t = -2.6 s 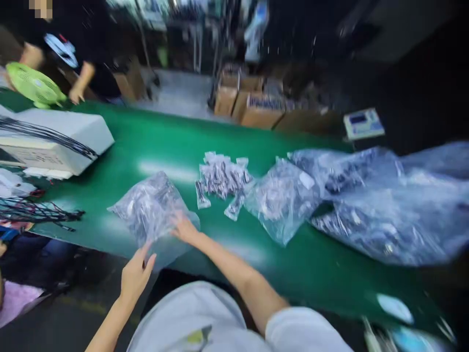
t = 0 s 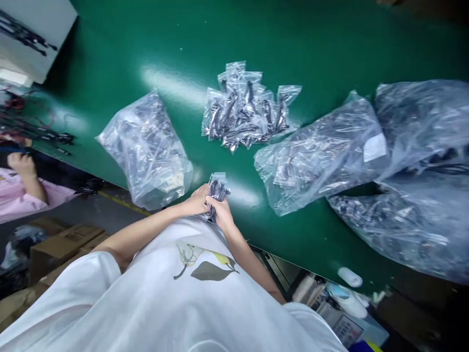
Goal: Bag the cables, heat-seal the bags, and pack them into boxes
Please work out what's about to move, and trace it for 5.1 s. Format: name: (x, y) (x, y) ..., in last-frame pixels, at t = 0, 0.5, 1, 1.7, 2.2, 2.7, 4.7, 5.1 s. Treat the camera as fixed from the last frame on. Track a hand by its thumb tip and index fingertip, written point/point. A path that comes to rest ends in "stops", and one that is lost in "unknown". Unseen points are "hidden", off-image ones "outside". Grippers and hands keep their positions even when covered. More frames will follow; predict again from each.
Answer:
large clear plastic bag of cable packets: (145, 152) (143, 150) (142, 144) stops
bunch of small bagged black cables: (217, 194) (158, 193) hidden hidden hidden hidden hidden hidden
bunch of small bagged black cables: hidden hidden hidden (197, 106) (212, 106) (217, 134) hidden hidden
bunch of small bagged black cables: hidden hidden hidden hidden hidden hidden (235, 130) (270, 114)
left hand: (216, 202)/(223, 189) (138, 190)/(143, 180) (162, 180)/(166, 172) (206, 116)/(201, 110) (220, 106)/(219, 105) (217, 160)/(223, 129) (225, 97)/(220, 93) (217, 115)/(215, 107)
right hand: (205, 196)/(209, 190) (153, 177)/(156, 177) unknown

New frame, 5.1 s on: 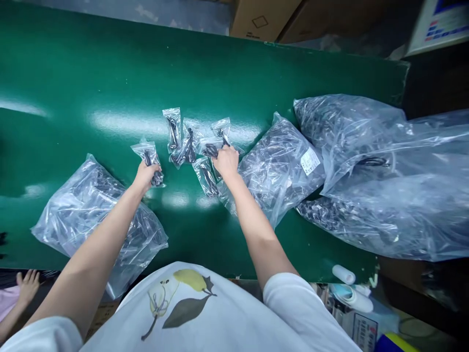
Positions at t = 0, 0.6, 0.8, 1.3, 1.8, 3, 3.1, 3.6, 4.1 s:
large clear plastic bag of cable packets: (92, 217) (92, 217) (92, 217) (104, 225) (86, 254) (58, 340) (63, 348) (75, 301) (89, 294)
bunch of small bagged black cables: (214, 152) (194, 187) (171, 195) (153, 278) hidden hidden hidden hidden hidden
left hand: (163, 170)/(160, 160) (163, 194)/(165, 176) (164, 199)/(175, 186) (112, 286)/(105, 273) outside/(15, 312) outside outside (101, 326)/(103, 294) (125, 284)/(113, 252)
right hand: (213, 158)/(217, 156) (192, 188)/(190, 184) (165, 206)/(168, 193) (155, 288)/(153, 275) unknown

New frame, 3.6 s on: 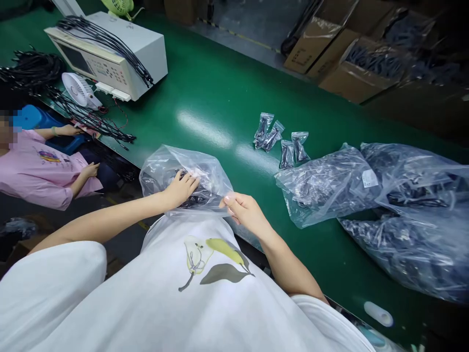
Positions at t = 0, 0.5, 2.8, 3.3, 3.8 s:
large clear plastic bag of cable packets: (183, 179) (183, 185) (197, 202) (167, 196) (151, 260)
left hand: (198, 197)/(203, 183) (205, 192)/(208, 169) (160, 232)/(159, 236) (110, 197)/(107, 206) (129, 245)/(154, 223)
right hand: (222, 194)/(221, 209) (217, 203)/(217, 218) unknown

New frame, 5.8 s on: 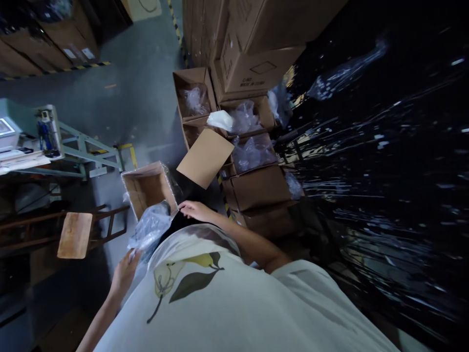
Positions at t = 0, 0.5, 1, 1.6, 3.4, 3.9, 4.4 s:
large clear plastic bag of cable packets: (149, 235) hidden hidden (84, 82) hidden outside outside
right hand: (181, 214)/(177, 213) (201, 195)/(198, 197) (173, 153)/(171, 155) (83, 53)/(87, 59) unknown

